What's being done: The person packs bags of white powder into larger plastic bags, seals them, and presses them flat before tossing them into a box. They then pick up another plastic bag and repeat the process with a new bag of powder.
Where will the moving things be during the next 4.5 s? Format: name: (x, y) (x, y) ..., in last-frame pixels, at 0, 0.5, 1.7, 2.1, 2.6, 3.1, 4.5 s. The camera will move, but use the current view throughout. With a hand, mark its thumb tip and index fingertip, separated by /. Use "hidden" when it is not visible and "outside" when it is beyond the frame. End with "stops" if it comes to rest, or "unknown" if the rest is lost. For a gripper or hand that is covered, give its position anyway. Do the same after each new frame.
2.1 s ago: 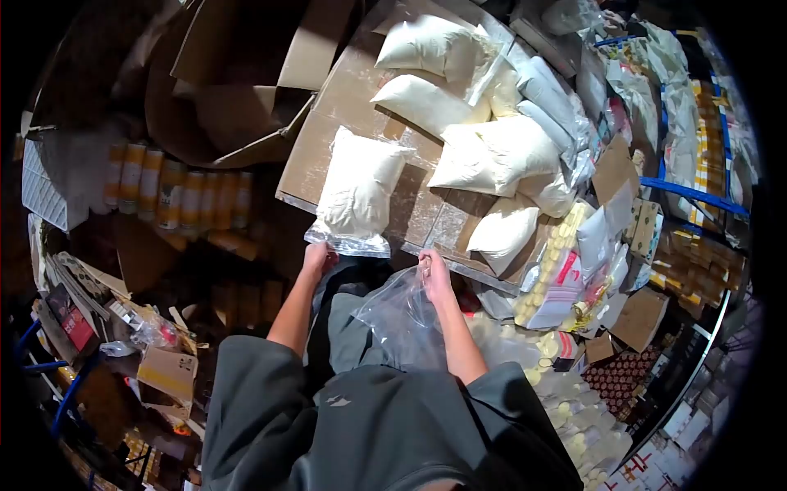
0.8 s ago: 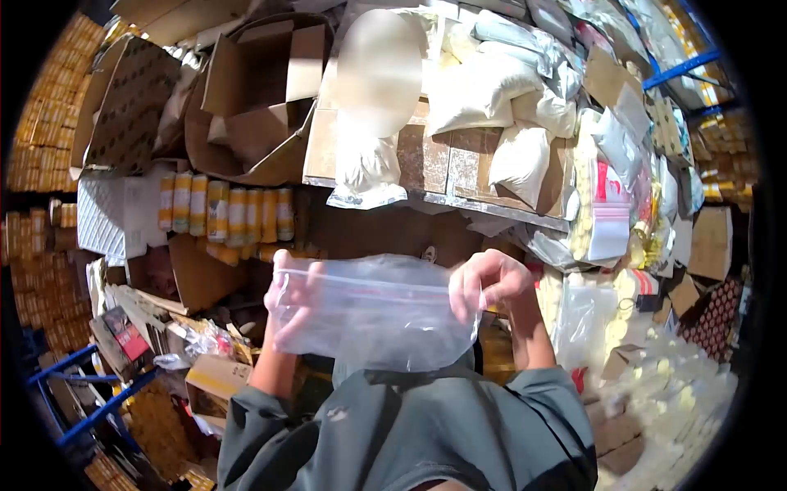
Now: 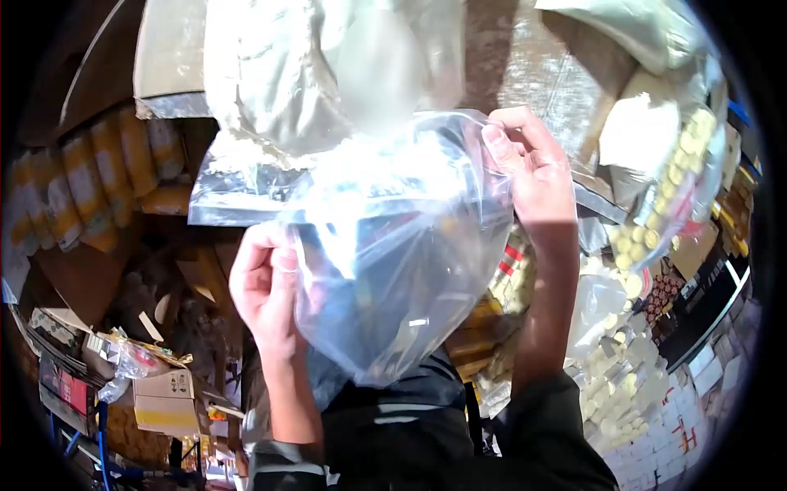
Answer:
bag of white powder: (317, 80) (317, 80) (317, 80) (341, 41) (347, 28) outside outside
clear plastic zip bag: (393, 252) (307, 228) (376, 186) (354, 185) (345, 197) (334, 159) (323, 141)
left hand: (286, 249)/(291, 241) (213, 184)/(213, 184) (273, 199)/(262, 186) (258, 163)/(251, 156) (258, 147)/(264, 129) (262, 156)/(256, 127) outside/(188, 20)
right hand: (489, 132)/(485, 136) (431, 175)/(440, 174) (490, 98)/(512, 119) (459, 133)/(491, 136) (443, 111)/(441, 99) (484, 103)/(468, 80) outside

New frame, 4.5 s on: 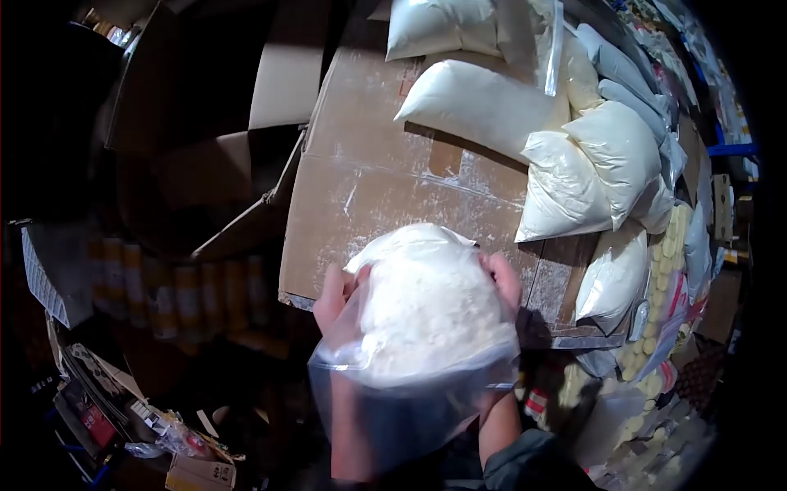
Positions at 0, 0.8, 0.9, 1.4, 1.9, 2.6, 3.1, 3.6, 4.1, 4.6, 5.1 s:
bag of white powder: (424, 301) (393, 173) (391, 172) (406, 321) (440, 267) (453, 287) (460, 298) (437, 307) (450, 267) (379, 183) (383, 257)
clear plastic zip bag: (412, 362) (367, 85) (371, 81) (383, 252) (475, 316) (487, 366) (489, 376) (454, 396) (473, 331) (380, 212) (382, 268)
left hand: (371, 272)/(354, 299) (328, 155)/(325, 161) (326, 149)/(321, 157) (273, 259)/(300, 266) (346, 328)/(341, 339) (437, 419)/(413, 407) (403, 392)/(398, 393) (372, 443)/(359, 420) (358, 350)/(350, 361) (292, 311)/(292, 318) (425, 343)/(425, 339)
right hand: (480, 258)/(469, 278) (432, 149)/(438, 147) (437, 153)/(442, 155) (473, 289)/(451, 300) (564, 312)/(553, 333) (565, 325)/(573, 313) (588, 336)/(589, 338) (561, 350)/(556, 353) (585, 269)/(575, 272) (506, 310)/(502, 318) (456, 335)/(455, 324)

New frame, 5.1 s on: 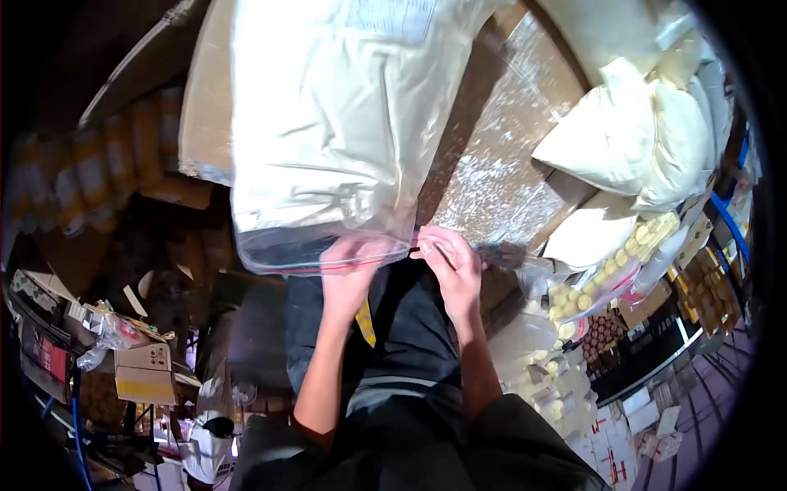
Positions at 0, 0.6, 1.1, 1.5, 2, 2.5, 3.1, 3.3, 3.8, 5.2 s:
bag of white powder: (342, 104) (322, 132) (322, 133) (320, 138) (315, 133) (316, 139) (319, 144) (325, 153) (333, 162) (347, 127)
clear plastic zip bag: (339, 125) (322, 147) (321, 147) (320, 150) (315, 146) (316, 150) (319, 155) (326, 163) (333, 171) (343, 139)
left hand: (382, 247)/(382, 238) (393, 247)/(390, 242) (396, 250)/(395, 245) (399, 246)/(400, 245) (394, 239)/(393, 235) (386, 242)/(385, 236) (391, 243)/(388, 234) (387, 240)/(380, 233) (352, 239)/(345, 235) (237, 238)/(237, 239)
right hand: (423, 248)/(424, 228) (414, 244)/(407, 243) (411, 245)/(407, 243) (408, 245)/(406, 243) (415, 238)/(412, 240) (399, 242)/(398, 243) (404, 244)/(404, 248) (411, 241)/(413, 245) stops

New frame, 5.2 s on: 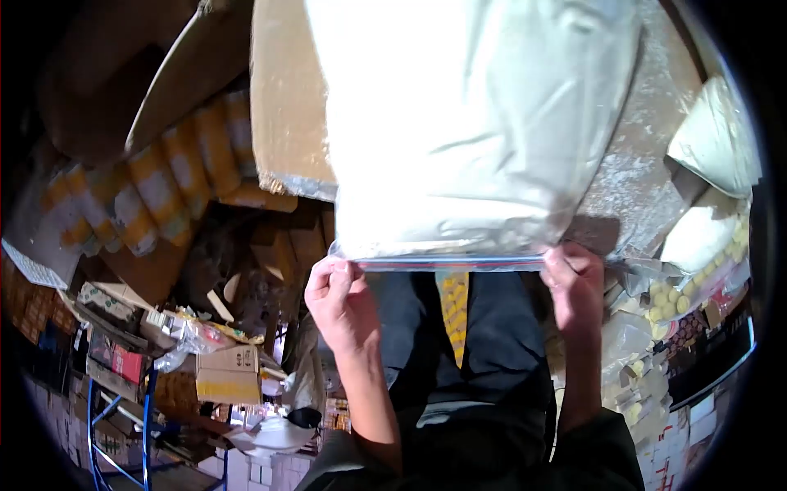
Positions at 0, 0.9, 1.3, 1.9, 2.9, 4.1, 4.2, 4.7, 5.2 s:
bag of white powder: (467, 117) (451, 91) (477, 27) (471, 13) (504, 16) (502, 15) (503, 15) stops
clear plastic zip bag: (465, 133) (450, 101) (476, 39) (470, 26) (504, 31) (503, 30) (503, 30) (504, 26) (510, 28)
left hand: (341, 262)/(341, 262) (413, 255)/(405, 249) (266, 245)/(280, 214) (460, 0)/outside unknown
right hand: (548, 254)/(547, 260) (491, 262)/(493, 251) (581, 291)/(573, 266) unknown

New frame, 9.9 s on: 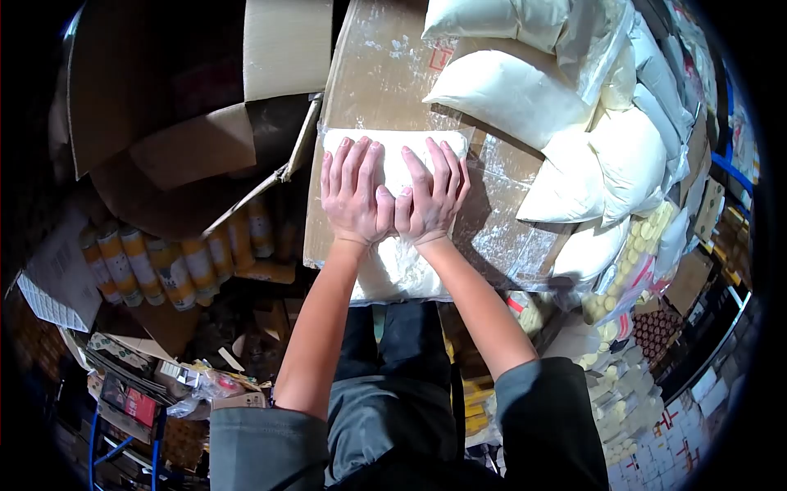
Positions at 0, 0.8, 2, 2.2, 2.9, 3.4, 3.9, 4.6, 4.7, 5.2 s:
bag of white powder: (395, 212) (396, 211) (410, 234) stops
clear plastic zip bag: (395, 217) (396, 216) (410, 241) stops
left hand: (383, 188)/(376, 146) (382, 186)/(375, 144) (316, 343)/(313, 342) (312, 383)/(311, 384) (418, 487)/(484, 451) outside/(547, 471) outside outside outside outside
right hand: (405, 190)/(408, 150) (407, 188)/(408, 149) (499, 295)/(497, 292) (510, 324)/(510, 324) (605, 430)/(584, 429) (601, 458)/(581, 464) outside outside outside outside

